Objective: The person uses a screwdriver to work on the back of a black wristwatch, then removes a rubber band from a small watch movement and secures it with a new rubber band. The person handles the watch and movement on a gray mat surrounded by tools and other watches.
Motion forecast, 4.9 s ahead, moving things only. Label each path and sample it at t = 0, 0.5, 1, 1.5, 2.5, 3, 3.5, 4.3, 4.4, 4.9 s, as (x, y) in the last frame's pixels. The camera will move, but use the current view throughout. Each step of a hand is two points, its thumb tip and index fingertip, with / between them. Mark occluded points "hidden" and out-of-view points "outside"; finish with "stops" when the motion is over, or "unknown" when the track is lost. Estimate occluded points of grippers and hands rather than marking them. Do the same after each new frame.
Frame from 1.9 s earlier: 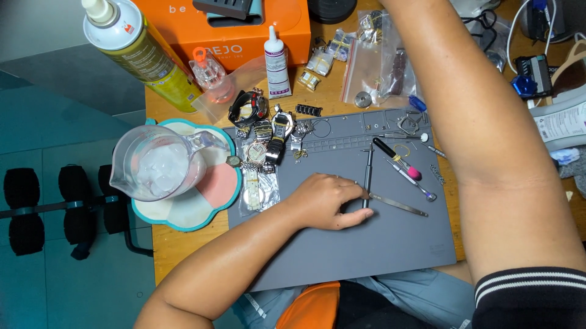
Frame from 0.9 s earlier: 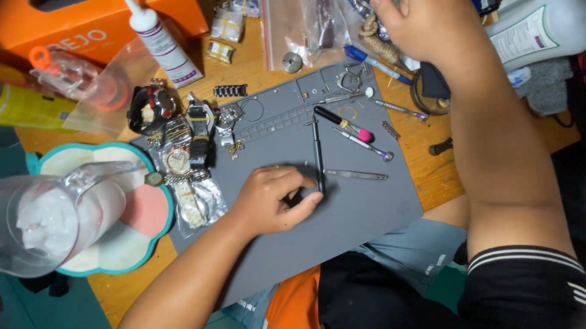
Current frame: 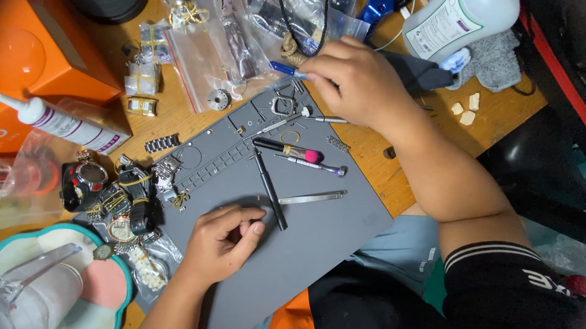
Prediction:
small rectangular watch case: (141, 107) (141, 107) (137, 102) (152, 109) (222, 185) (219, 188) (237, 196) (247, 208) (243, 205) (242, 200)
black pen-shaped screwdriver tool: (270, 190) (270, 190) (270, 190) (270, 190) (270, 190) (270, 190) (269, 201) (268, 177) (267, 166) (297, 161)
left hand: (260, 224)/(264, 217) (258, 221)/(264, 221) (227, 238)/(233, 247) (221, 230)/(228, 232) (203, 203)/(208, 182) (206, 203)/(208, 191) (223, 215)/(229, 203) (240, 227)/(247, 219) (237, 221)/(244, 212) (235, 218)/(241, 208)
right hand: (313, 72)/(304, 68) (332, 52)/(320, 32) (127, 120)/(113, 103) (139, 130)/(146, 128) (258, 199)/(256, 191) (265, 192)/(260, 182) (259, 207)/(247, 194) (250, 195)/(250, 196) (251, 185)/(248, 185) (270, 163)/(272, 168)

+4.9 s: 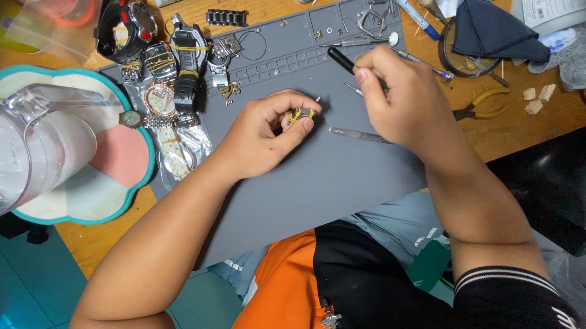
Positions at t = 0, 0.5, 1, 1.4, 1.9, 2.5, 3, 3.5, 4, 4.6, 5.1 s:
small rectangular watch case: (301, 114) (302, 113) (286, 97) (286, 106) (290, 114) (290, 119) (295, 126) (291, 120) (282, 88) stops
black pen-shaped screwdriver tool: (383, 86) (361, 76) (337, 64) (321, 101) (312, 115) (314, 117) (318, 108) (321, 100) (324, 91) stops
left hand: (310, 121)/(318, 114) (309, 120)/(317, 112) (295, 103)/(303, 94) (296, 111)/(304, 111) (300, 119)/(309, 119) (301, 124)/(308, 125) (306, 129)/(314, 125) (303, 125)/(312, 121) (290, 97)/(298, 79) (280, 93)/(287, 66) (282, 92)/(291, 69)
right hand: (367, 72)/(365, 80) (392, 3)/(402, 12) (336, 73)/(310, 17) (327, 96)/(309, 74) (328, 106)/(307, 89) (328, 98)/(308, 91) (315, 112)/(309, 101) (317, 117)/(305, 95) (325, 99)/(316, 65) (321, 87)/(307, 77) (317, 87)/(303, 80)

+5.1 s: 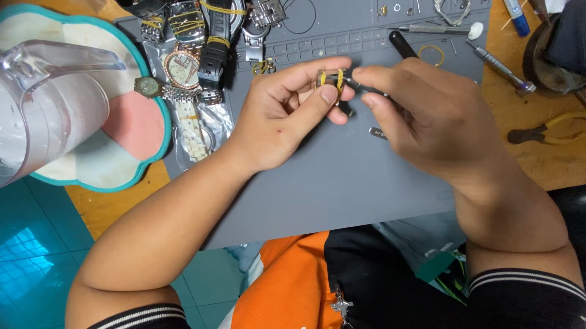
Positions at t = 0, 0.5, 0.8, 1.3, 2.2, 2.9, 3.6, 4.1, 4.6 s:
small rectangular watch case: (331, 81) (327, 87) (325, 87) (332, 98) (336, 100) (330, 80) (337, 78) (338, 85) (346, 97)
black pen-shaped screwdriver tool: (377, 93) (374, 98) (372, 99) (381, 106) (367, 96) (396, 90) (385, 104) (384, 105) (391, 112)
yellow rubber band: hidden hidden hidden (338, 106) (342, 106) (331, 83) (339, 79) (341, 83) (352, 91)
left hand: (333, 92)/(349, 63) (332, 91)/(348, 80) (330, 92)/(351, 81) (333, 102)/(357, 93) (334, 108)/(352, 102) (315, 75)/(345, 60) (329, 91)/(344, 44) (330, 96)/(346, 56) (335, 101)/(341, 87)
right hand: (375, 89)/(361, 79) (368, 92)/(355, 85) (367, 92)/(352, 87) (363, 101)/(361, 83) (362, 101)/(354, 79) (387, 82)/(371, 66) (368, 99)/(362, 90) (363, 97)/(361, 94) (364, 104)/(368, 75)

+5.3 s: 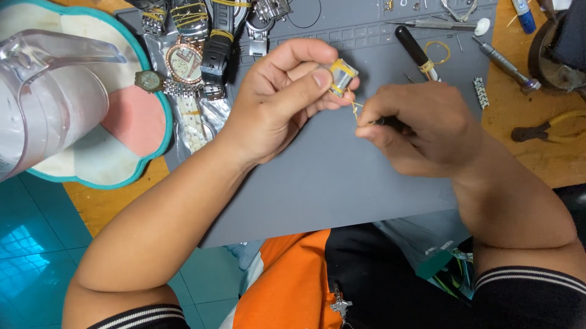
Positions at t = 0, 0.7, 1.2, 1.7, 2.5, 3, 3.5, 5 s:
small rectangular watch case: (341, 78) (344, 77) (348, 92) (335, 72) (353, 90) (347, 83) (346, 89) (316, 115)
black pen-shaped screwdriver tool: (392, 122) (394, 116) hidden hidden hidden (413, 99) (442, 77) (387, 125)
yellow rubber band: (355, 108) (358, 105) (371, 87) (359, 86) (367, 91) (366, 88) (402, 57) (353, 116)
yellow rubber band: hidden hidden hidden hidden (356, 102) (354, 95) (347, 84) (316, 115)
left hand: (330, 81)/(338, 62) (329, 77)/(334, 61) (344, 92)/(351, 71) (330, 78)/(333, 56) (346, 94)/(354, 74) (339, 93)/(342, 68) (337, 88)/(344, 71) (365, 117)/(366, 111)
right hand: (366, 123)/(370, 130) (372, 120)/(371, 116) (391, 85)/(393, 85) (391, 100)/(382, 100) (396, 107)/(397, 100) (368, 96)/(370, 102) (403, 61)/(404, 71) (351, 133)/(333, 105)

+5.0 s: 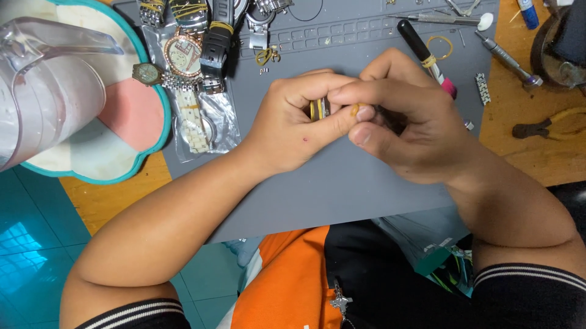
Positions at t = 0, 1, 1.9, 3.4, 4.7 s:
small rectangular watch case: (320, 109) (313, 100) (310, 101) (332, 126) (329, 122)
black pen-shaped screwdriver tool: (392, 120) (427, 93) outside outside outside
yellow rubber band: (356, 111) (347, 80) (297, 48) stops
yellow rubber band: (320, 109) (313, 100) (311, 104) (332, 127) (329, 123)
left hand: (369, 112)/(370, 105) (353, 85)/(353, 95) (334, 71)/(323, 11) (362, 116)/(375, 87) (361, 113)/(370, 85)
right hand: (354, 127)/(336, 99) (384, 76)/(372, 60) (532, 128)/(549, 114) outside outside

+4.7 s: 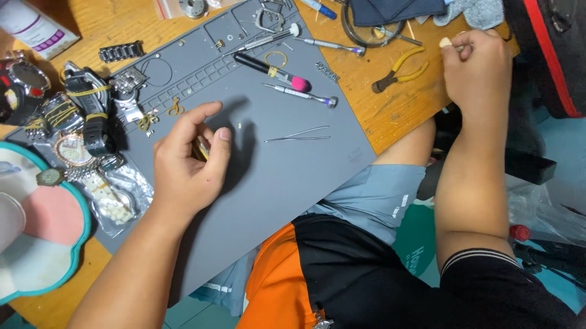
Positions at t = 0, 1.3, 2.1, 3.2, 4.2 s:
small rectangular watch case: (201, 148) (180, 104) (191, 97) stops
black pen-shaped screwdriver tool: (461, 48) (231, 97) hidden (245, 117) hidden
yellow rubber band: (202, 149) (180, 103) (191, 96) (196, 102) (193, 101)
left hand: (223, 131)/(218, 109) (175, 113)/(166, 78) (199, 117)/(181, 89) stops
right hand: (448, 46)/(452, 48) (219, 110)/(204, 90) (230, 108)/(214, 99) (226, 110)/(211, 105) (221, 107)/(207, 106)

